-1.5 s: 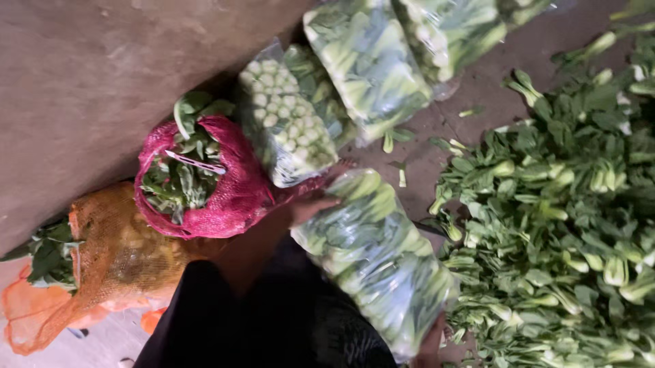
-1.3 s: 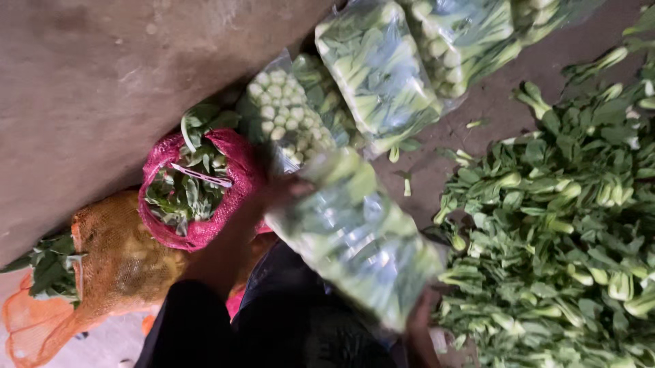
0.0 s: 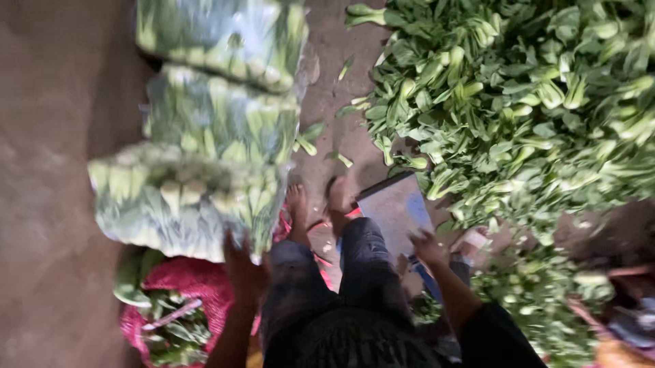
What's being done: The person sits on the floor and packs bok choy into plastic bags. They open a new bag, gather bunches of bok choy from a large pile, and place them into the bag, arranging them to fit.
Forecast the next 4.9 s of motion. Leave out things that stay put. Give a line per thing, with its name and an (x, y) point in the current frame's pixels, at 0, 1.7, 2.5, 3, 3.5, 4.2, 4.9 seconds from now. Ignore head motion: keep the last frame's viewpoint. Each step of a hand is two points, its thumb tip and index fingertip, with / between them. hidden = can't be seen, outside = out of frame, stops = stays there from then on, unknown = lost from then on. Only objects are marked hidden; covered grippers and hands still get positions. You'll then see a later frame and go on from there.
clear bag packed with bok choy: (184, 204) (247, 68) stops
left hand: (264, 248)/(245, 228) outside outside outside outside outside outside

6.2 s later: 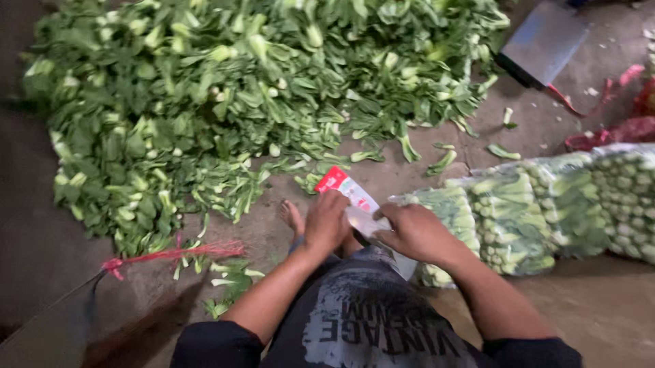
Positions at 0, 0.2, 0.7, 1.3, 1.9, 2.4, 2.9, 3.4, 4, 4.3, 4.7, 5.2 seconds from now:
empty clear plastic bag: (366, 223) (357, 216) (315, 181) (359, 111) (271, 124) (317, 173) (353, 187) (362, 159) (336, 173) (361, 149) (358, 138) (341, 138)
left hand: (344, 213)/(347, 202) (314, 205)/(315, 190) (249, 171)/(252, 156) (206, 171)/(206, 165) (277, 146)/(272, 146) (317, 161)/(308, 165) (287, 202)/(288, 189) (287, 185)/(292, 169) (254, 164)/(243, 152) (274, 178)/(278, 153) (278, 173)/(283, 150) (267, 180)/(267, 156)
right hand: (377, 236)/(380, 223) (372, 219)/(379, 215) (350, 141)/(357, 131) (474, 55)/(489, 52) (337, 161)/(340, 144) (359, 183)/(366, 173) (434, 165)/(428, 165) (459, 146)/(461, 142) (406, 207)/(400, 196) (449, 128)/(448, 127) (450, 114)/(450, 109) (438, 143)/(436, 133)

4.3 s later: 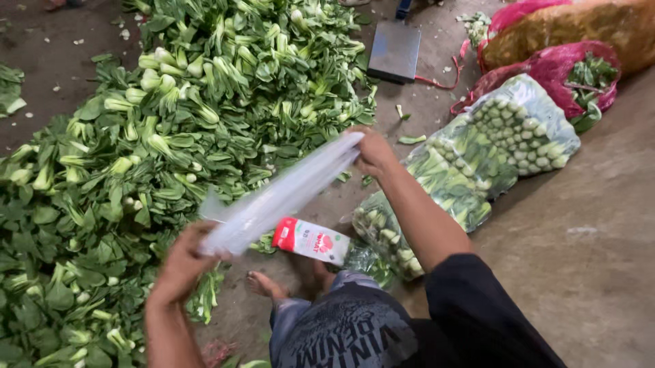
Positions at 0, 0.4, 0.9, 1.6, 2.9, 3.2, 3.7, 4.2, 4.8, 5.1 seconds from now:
empty clear plastic bag: (281, 194) (275, 186) (261, 192) (283, 198) (324, 82) (324, 86) (362, 55) (366, 54) (345, 56) (325, 56)
left hand: (213, 257)/(207, 232) (215, 251)/(212, 228) (209, 262)/(200, 240) (223, 214)/(223, 206) (277, 82)/(277, 81) (305, 74)/(301, 79) (375, 53)/(369, 58) (372, 51)/(366, 57) (335, 52)/(329, 57) (307, 76)/(301, 82)
right hand: (344, 146)/(344, 145) (339, 135)/(338, 131) (342, 161)/(336, 154) (356, 203)/(353, 196) (389, 80)/(386, 75) (426, 10)/outside outside outside (387, 10)/(378, 7) (362, 22)/(352, 10)

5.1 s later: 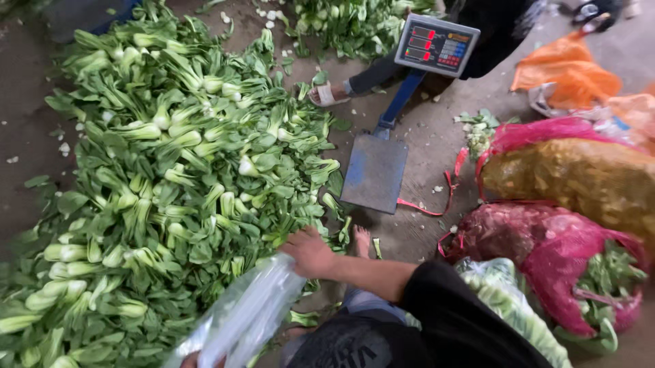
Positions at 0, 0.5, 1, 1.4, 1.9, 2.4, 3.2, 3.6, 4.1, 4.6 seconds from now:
empty clear plastic bag: (244, 312) outside outside outside outside outside outside outside outside outside
left hand: (225, 321)/(219, 324) outside outside outside outside outside outside outside outside outside
right hand: (292, 269)/(280, 252) (230, 340)/(214, 333) outside outside outside outside outside outside outside outside

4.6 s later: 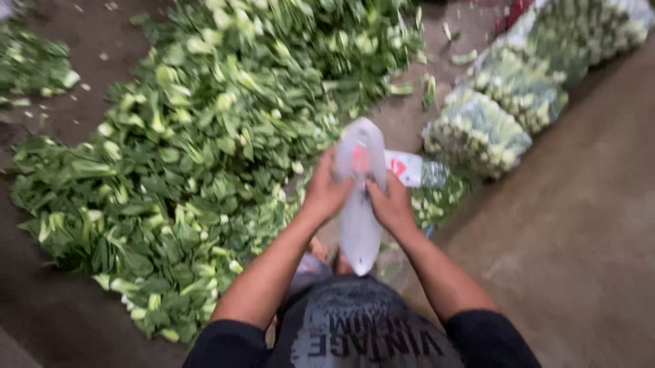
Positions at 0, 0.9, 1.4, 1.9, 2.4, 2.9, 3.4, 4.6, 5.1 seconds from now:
empty clear plastic bag: (360, 194) (361, 208) (363, 195) (364, 187) (368, 197) (356, 230) (352, 252) (355, 214) (356, 212)
bunch of bok choy: hidden hidden hidden hidden hidden hidden hidden (309, 193) (344, 234)
left hand: (346, 174)/(333, 142) (331, 177)/(334, 173) (342, 179)/(335, 164) (357, 215)/(344, 194) (358, 225)/(339, 197) (335, 252)/(315, 229) (340, 268)/(322, 261) (310, 212)/(297, 205) (279, 184)/(274, 187)
right hand: (371, 184)/(373, 174) (396, 180)/(391, 183) (398, 193)/(396, 176) (387, 224)/(388, 204) (392, 222)/(400, 208) (385, 257)/(389, 245) (375, 263)/(381, 256) (346, 221)/(345, 209) (337, 235)/(337, 221)

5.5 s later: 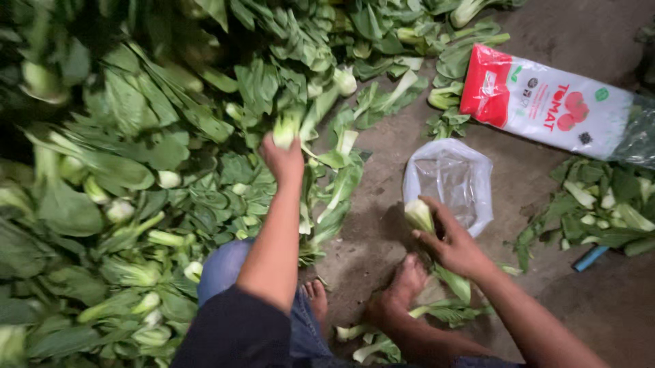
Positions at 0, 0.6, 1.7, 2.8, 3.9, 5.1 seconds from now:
bunch of bok choy: (430, 237) (345, 220) (307, 218) (324, 204) (297, 197) (413, 233)
head of bok choy: (287, 128) (324, 224) (288, 225) (308, 213) (275, 206) (387, 232)
head of bok choy: hidden hidden hidden hidden (435, 148) (443, 228)
left hand: (295, 135)/(271, 130) (327, 205)/(326, 167) (281, 209)/(295, 181) (306, 200)/(318, 184) (269, 200)/(279, 170) (391, 227)/(401, 222)
right hand: (414, 236)/(420, 198) (356, 218)/(377, 165) (345, 105)/(346, 75) (338, 176)/(338, 164) (424, 141)/(427, 108) (426, 243)/(454, 216)

